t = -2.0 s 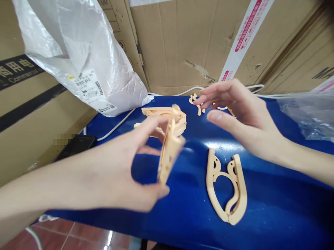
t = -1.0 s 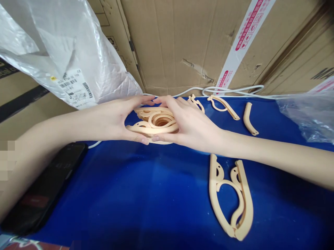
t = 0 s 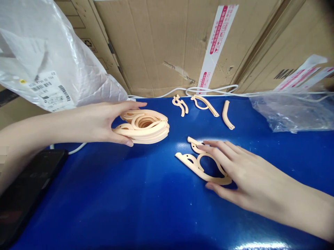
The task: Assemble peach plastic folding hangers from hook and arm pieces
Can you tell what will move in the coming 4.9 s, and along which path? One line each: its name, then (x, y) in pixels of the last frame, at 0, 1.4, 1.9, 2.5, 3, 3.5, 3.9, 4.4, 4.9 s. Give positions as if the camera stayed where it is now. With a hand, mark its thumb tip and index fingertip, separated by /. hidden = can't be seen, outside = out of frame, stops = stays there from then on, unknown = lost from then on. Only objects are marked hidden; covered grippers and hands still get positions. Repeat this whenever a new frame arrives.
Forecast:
folded peach plastic hanger: (206, 165) (138, 122) stops
peach hanger hook: (199, 103) (199, 103) (199, 103) (199, 103) (199, 103) (199, 103) (193, 130) (215, 127) (217, 126)
peach hanger arm: (209, 106) (209, 106) (209, 106) (217, 136) (214, 159) (218, 171) (207, 193) (208, 174) (202, 168)
peach hanger arm: (226, 116) (226, 116) (226, 116) (226, 116) (229, 148) (229, 150) (237, 161) hidden hidden
left hand: (134, 141)/(144, 104) (131, 135)/(124, 86) (210, 149)/(203, 123) (211, 158)/(199, 133) (210, 173)/(208, 148) (223, 190)/(215, 166) (213, 189)/(208, 186) (203, 174)/(203, 171) (196, 166)/(197, 164)
right hand: (207, 178)/(196, 149) (170, 110)/(165, 89) (212, 117)/(207, 106) (225, 152)/(213, 144) (231, 138)/(230, 130) (223, 139)/(215, 132) (208, 128)/(208, 129) (211, 148)/(212, 149) (213, 143)/(211, 123)

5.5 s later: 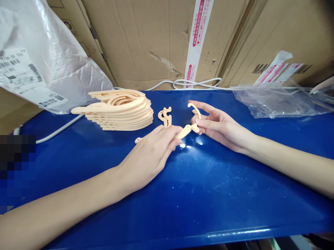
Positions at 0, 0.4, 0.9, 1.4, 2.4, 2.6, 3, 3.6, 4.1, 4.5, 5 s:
peach hanger hook: (197, 113) (196, 114) (195, 115) (194, 119) (176, 118) (175, 119) (175, 119) (173, 119) (174, 119) (176, 121) (179, 120)
peach hanger arm: (180, 135) (179, 135) (180, 138) (158, 143) (157, 159) (155, 161) stops
peach hanger arm: hidden hidden hidden hidden (201, 137) (201, 137) (209, 126) (199, 133) (197, 139) (198, 135) (196, 134)
left hand: (178, 139)/(183, 139) (177, 139)/(183, 136) (180, 143)/(183, 139) (180, 147)/(186, 138) (181, 133)/(183, 136) (180, 134)/(182, 138) (184, 133)/(185, 139) (180, 135)/(186, 135) (179, 132)/(180, 133) (180, 132)/(188, 134) (182, 134)/(191, 135)
right hand: (194, 123)/(187, 103) (194, 124)/(186, 105) (192, 126)/(186, 106) (189, 132)/(185, 109) (200, 142)/(201, 142) (199, 142)/(199, 139) (209, 128)/(209, 125) (203, 141)/(203, 132) (203, 146)/(197, 140) (204, 140)/(197, 133) (202, 137)/(194, 130)

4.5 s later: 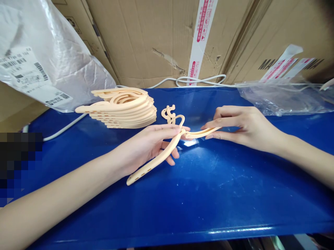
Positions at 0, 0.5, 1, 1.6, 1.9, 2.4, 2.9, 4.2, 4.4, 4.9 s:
peach hanger hook: (182, 119) (184, 118) (187, 120) (188, 122) (188, 122) (187, 120) (189, 118) (198, 127) (195, 124) (193, 115)
peach hanger arm: (158, 160) (159, 160) (159, 162) (159, 166) (159, 167) (160, 165) (167, 157) (159, 152) (159, 150) (195, 150)
peach hanger arm: (202, 133) (201, 132) (203, 144) (201, 146) (200, 148) (201, 148) (202, 147) (207, 139) (204, 133) (200, 110)
left hand: (185, 130)/(193, 132) (187, 132)/(196, 133) (188, 135)/(198, 135) (190, 140)/(197, 141) (191, 141)/(197, 141) (190, 141)/(197, 140) (189, 141)/(195, 139) (189, 158)/(191, 157) (190, 155)/(196, 149) (194, 157)/(197, 146)
right hand: (209, 138)/(201, 131) (207, 134)/(199, 128) (200, 152)/(211, 149) (201, 153)/(204, 144) (199, 156)/(201, 146) (199, 155)/(205, 152) (197, 153)/(210, 153) (198, 162)/(198, 123) (203, 148)/(203, 120) (203, 130)/(205, 129)

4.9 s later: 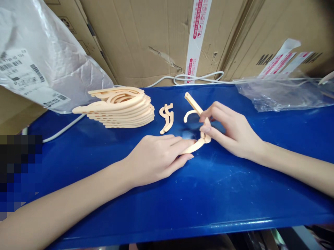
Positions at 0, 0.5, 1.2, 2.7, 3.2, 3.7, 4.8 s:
peach hanger hook: (190, 113) (199, 116) (202, 116) (239, 99) hidden hidden (197, 140)
peach hanger arm: (192, 148) (201, 136) (203, 131) (201, 142) hidden hidden (196, 108)
peach hanger arm: (197, 108) (196, 110) (198, 111) (269, 141) hidden hidden (218, 151)
small peach hanger clip: (171, 119) (171, 119) (172, 119) (179, 127) (182, 142) (184, 144) (200, 189)
left hand: (191, 154)/(195, 143) (181, 140)/(183, 134) (176, 137)/(178, 132) (167, 127)/(175, 122) (176, 132)/(179, 132) (180, 134)/(180, 141) (192, 165)/(206, 162)
right hand: (200, 127)/(202, 126) (211, 113)/(204, 115) (208, 112)/(205, 113) (198, 145)/(200, 141) unknown

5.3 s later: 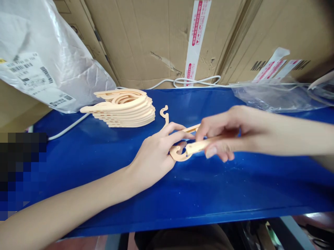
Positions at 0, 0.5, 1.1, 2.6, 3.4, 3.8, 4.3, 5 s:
peach hanger hook: (203, 127) (212, 120) (212, 116) (206, 122) (201, 130) (202, 129) (200, 127) (195, 122)
peach hanger arm: (204, 145) (208, 143) (210, 138) (204, 146) (205, 148) (206, 148) (203, 147) (210, 154)
peach hanger arm: (193, 129) (217, 110) (218, 107) (211, 113) (206, 125) (207, 125) (204, 122) (201, 117)
small peach hanger clip: (180, 154) (181, 151) (183, 139) (186, 145) hidden hidden hidden hidden
left hand: (180, 146)/(194, 141) (193, 158)/(184, 136) (182, 136)/(175, 143) (190, 149)/(173, 151) (188, 150)/(170, 153) (187, 149)/(170, 153) (189, 152)/(180, 154) (199, 170)/(182, 167)
right hand: (202, 152)/(199, 152) (207, 148)/(199, 141) (204, 142)/(203, 140) (199, 150)/(197, 149) (195, 154)/(196, 154) (195, 153)/(197, 153) (200, 154)/(194, 147) (206, 124)/(204, 126)

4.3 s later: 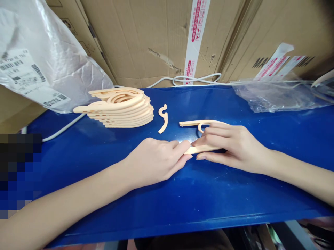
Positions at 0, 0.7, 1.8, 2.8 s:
peach hanger hook: (200, 128) (196, 122) (198, 116) (193, 138)
peach hanger arm: (204, 149) (211, 156) (195, 157) (194, 150)
peach hanger arm: (205, 122) (201, 116) (203, 113) (197, 129)
small peach hanger clip: hidden hidden (196, 139) (182, 137)
left hand: (189, 154)/(179, 156) (200, 174)/(181, 170) (172, 152)/(198, 152) (181, 142)/(183, 140)
right hand: (200, 156)/(195, 149) (207, 124)/(205, 125) (209, 125)/(207, 126) (210, 141)/(210, 145)

